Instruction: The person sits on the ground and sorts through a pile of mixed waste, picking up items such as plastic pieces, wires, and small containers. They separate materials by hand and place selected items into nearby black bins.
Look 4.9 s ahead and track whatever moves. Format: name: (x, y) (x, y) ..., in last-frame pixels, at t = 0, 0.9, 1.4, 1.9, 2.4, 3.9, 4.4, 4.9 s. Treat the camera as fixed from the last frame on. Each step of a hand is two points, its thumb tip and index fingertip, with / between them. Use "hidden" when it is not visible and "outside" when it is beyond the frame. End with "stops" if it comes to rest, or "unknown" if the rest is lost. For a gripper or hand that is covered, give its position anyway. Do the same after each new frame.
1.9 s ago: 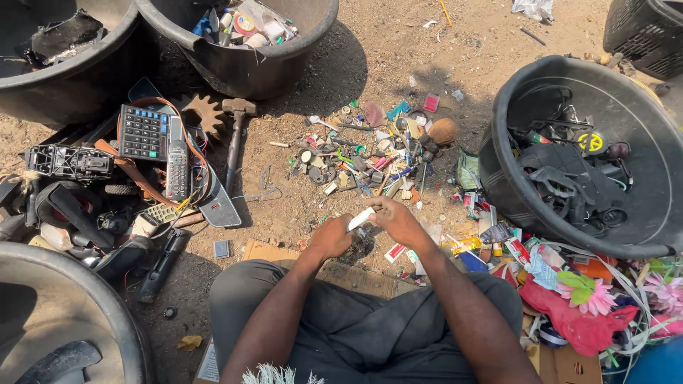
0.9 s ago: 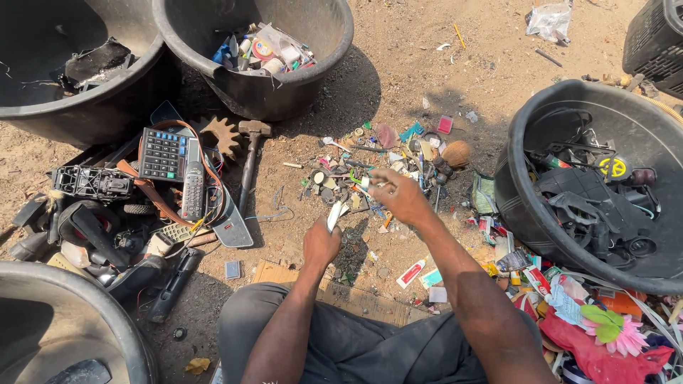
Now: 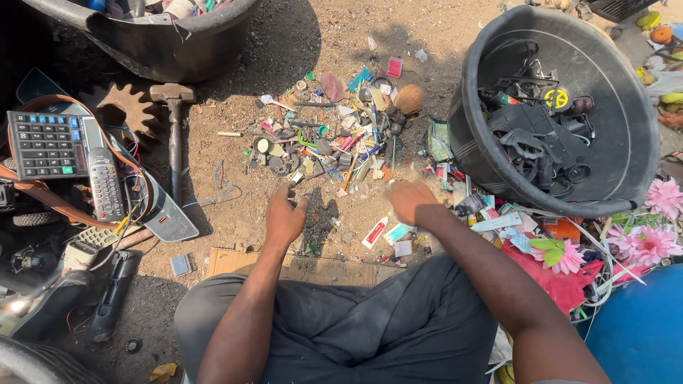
green and yellow food packet: (439, 140) (439, 140) (439, 140) (438, 127) (324, 213) (442, 229) stops
flat grey tapered piece: hidden hidden hidden hidden hidden (305, 215) (313, 237) (312, 238)
shiny round metal cap: hidden hidden hidden hidden hidden (289, 191) (302, 206) (338, 219)
left hand: (306, 199)/(292, 184) (305, 213)/(294, 197) (306, 215)/(296, 203) (314, 215)/(304, 204) (315, 194)/(316, 198) (273, 177)/(294, 172) (284, 188)/(309, 189) (306, 203)/(312, 199)
right hand: (402, 205)/(391, 200) (475, 244)/(464, 225) (417, 150)/(422, 137) (422, 149)/(425, 147) (344, 229)/(325, 227) (376, 176)/(379, 174) (306, 223)/(295, 193) (351, 225)/(343, 208)

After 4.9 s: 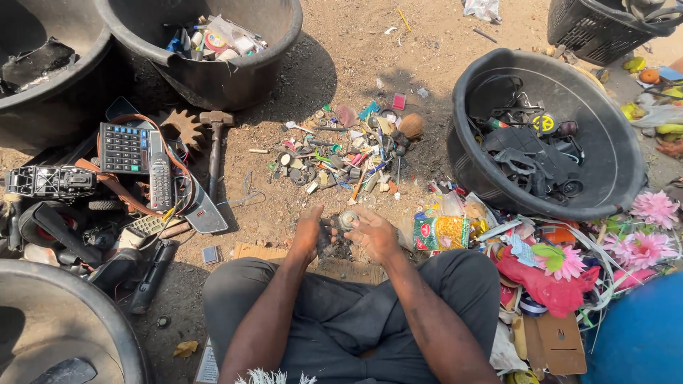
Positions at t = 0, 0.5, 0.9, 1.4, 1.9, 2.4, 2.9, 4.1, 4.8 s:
flat grey tapered piece: (323, 237) (311, 232) (387, 216) hidden hidden hidden hidden hidden hidden
shiny round metal cap: (347, 220) (339, 165) hidden hidden hidden hidden hidden hidden hidden
orange pen: (358, 185) (358, 185) (358, 185) (358, 185) (358, 185) (358, 185) (358, 185) (318, 208) (318, 193)
blue and white pen: hidden hidden hidden hidden hidden (361, 180) (361, 180) (364, 179) (331, 209)
left hand: (320, 204)/(325, 204) (293, 196)/(307, 191) (303, 196)/(310, 195) (307, 198)/(310, 197) (315, 207)/(315, 206) (318, 207)/(311, 201) (310, 218)/(308, 217) (326, 218)/(315, 217) (311, 204)/(309, 199)
right hand: (358, 224)/(352, 211) (328, 171)/(333, 159) (391, 224)/(388, 209) (412, 212)/(413, 200) (352, 172)/(368, 161) (355, 209)/(355, 205) (360, 213)/(353, 201) (368, 191)/(361, 181) (345, 210)/(345, 208)

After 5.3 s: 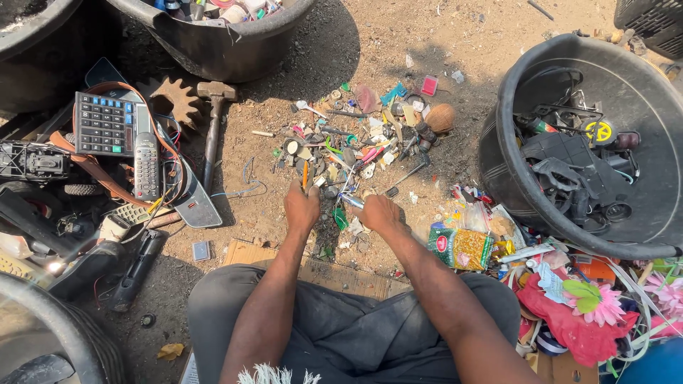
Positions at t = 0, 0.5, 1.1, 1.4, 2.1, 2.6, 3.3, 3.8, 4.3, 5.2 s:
orange pen: (305, 175) (334, 175) (290, 160) (315, 188) (356, 207) (366, 215) (373, 210) outside hidden hidden
blue and white pen: (353, 201) (373, 183) (389, 178) (384, 190) (375, 207) hidden hidden outside hidden hidden
curved grey plastic handle: hidden hidden (313, 162) (334, 191) (364, 244) (367, 209) (373, 207) outside hidden hidden
left hand: (315, 189)/(308, 185) (334, 191)/(330, 173) (299, 172)/(308, 172) (326, 194)/(332, 187) (355, 208)/(363, 208) (360, 224)/(357, 210) (340, 209)/(350, 205) (288, 195)/(297, 194) (352, 234)/(345, 210) (302, 203)/(283, 189)
right hand: (355, 211)/(370, 210) (366, 199)/(380, 193) (380, 194)/(392, 182) (375, 207)/(378, 198) (368, 203)/(354, 207) (366, 209)/(354, 213) (371, 213)/(359, 208) (679, 312)/(675, 302) unknown

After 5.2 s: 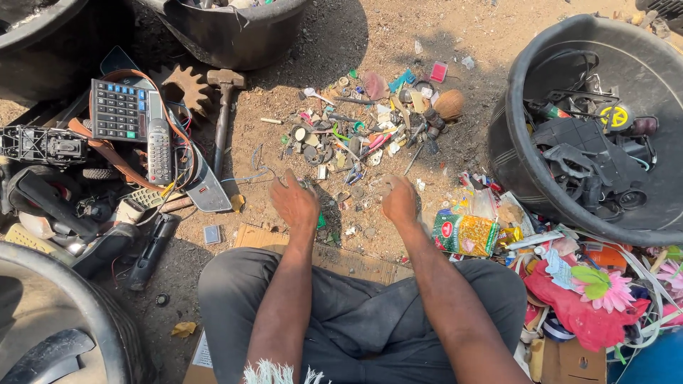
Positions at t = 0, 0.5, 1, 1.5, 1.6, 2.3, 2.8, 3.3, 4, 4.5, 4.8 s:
small green and white tube: (321, 221) (314, 210) (306, 198) (298, 186) (283, 191) hidden hidden hidden (374, 232) (473, 252) (552, 269)
left hand: (310, 189)/(291, 176) (317, 203)/(315, 198) (344, 201)/(337, 197) (289, 165)/(288, 162) (275, 165)/(272, 164) (345, 182)/(342, 182) (347, 177)/(344, 180) (339, 192)/(334, 200) (290, 171)/(298, 178) (340, 196)/(340, 191) (322, 179)/(318, 180)
right hand: (381, 192)/(381, 184) (375, 187)/(375, 183) (373, 188)/(379, 188) (383, 187)/(385, 180) (382, 184)/(383, 172) (395, 177)/(401, 165) (390, 169)/(384, 162) (370, 184)/(366, 183) (385, 209)/(377, 210) outside (534, 261)/(544, 249)

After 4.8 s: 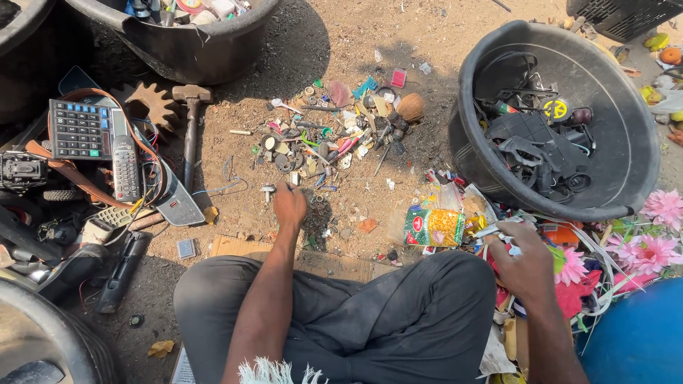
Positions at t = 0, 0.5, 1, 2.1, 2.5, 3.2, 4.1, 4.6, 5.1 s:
left hand: (295, 186)/(292, 187) (272, 189)/(254, 184) (312, 199)/(297, 191) (279, 190)/(283, 189) (211, 54)/(205, 55) (306, 180)/(291, 163) (303, 193)/(300, 197) (284, 196)/(285, 184) (308, 195)/(307, 195)
right hand: (496, 244)/(504, 231) (361, 206)/(363, 196) (330, 195)/(334, 189) (334, 174)/(339, 164) (348, 208)/(346, 192) (335, 227)/(328, 205) (345, 196)/(345, 183) (340, 206)/(335, 198) (345, 198)/(342, 197)

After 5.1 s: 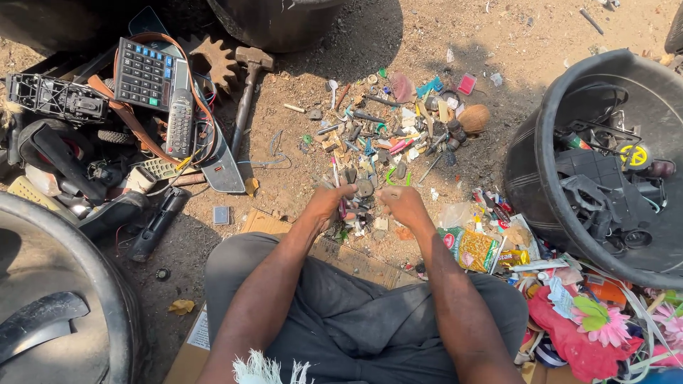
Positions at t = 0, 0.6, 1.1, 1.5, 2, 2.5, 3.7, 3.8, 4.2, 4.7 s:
pink pen: hidden hidden (347, 182) (317, 176) (346, 168) (364, 231) hidden hidden hidden hidden
left hand: (349, 187)/(348, 187) (324, 181)/(323, 174) (324, 186)/(330, 184) (319, 159)/(321, 157) (343, 157)/(353, 168) (300, 146)/(315, 152) (329, 169)/(328, 168) (336, 183)/(333, 179) (334, 190)/(332, 189) (319, 157)/(327, 158)
right hand: (385, 199)/(382, 197) (387, 207)/(384, 202) (372, 178)/(376, 177) (386, 164)/(394, 159) (402, 159)/(390, 165) (369, 201)/(361, 204) (360, 193)/(373, 188) (374, 191)/(382, 193) (378, 198)/(378, 195) (387, 192)/(386, 188)

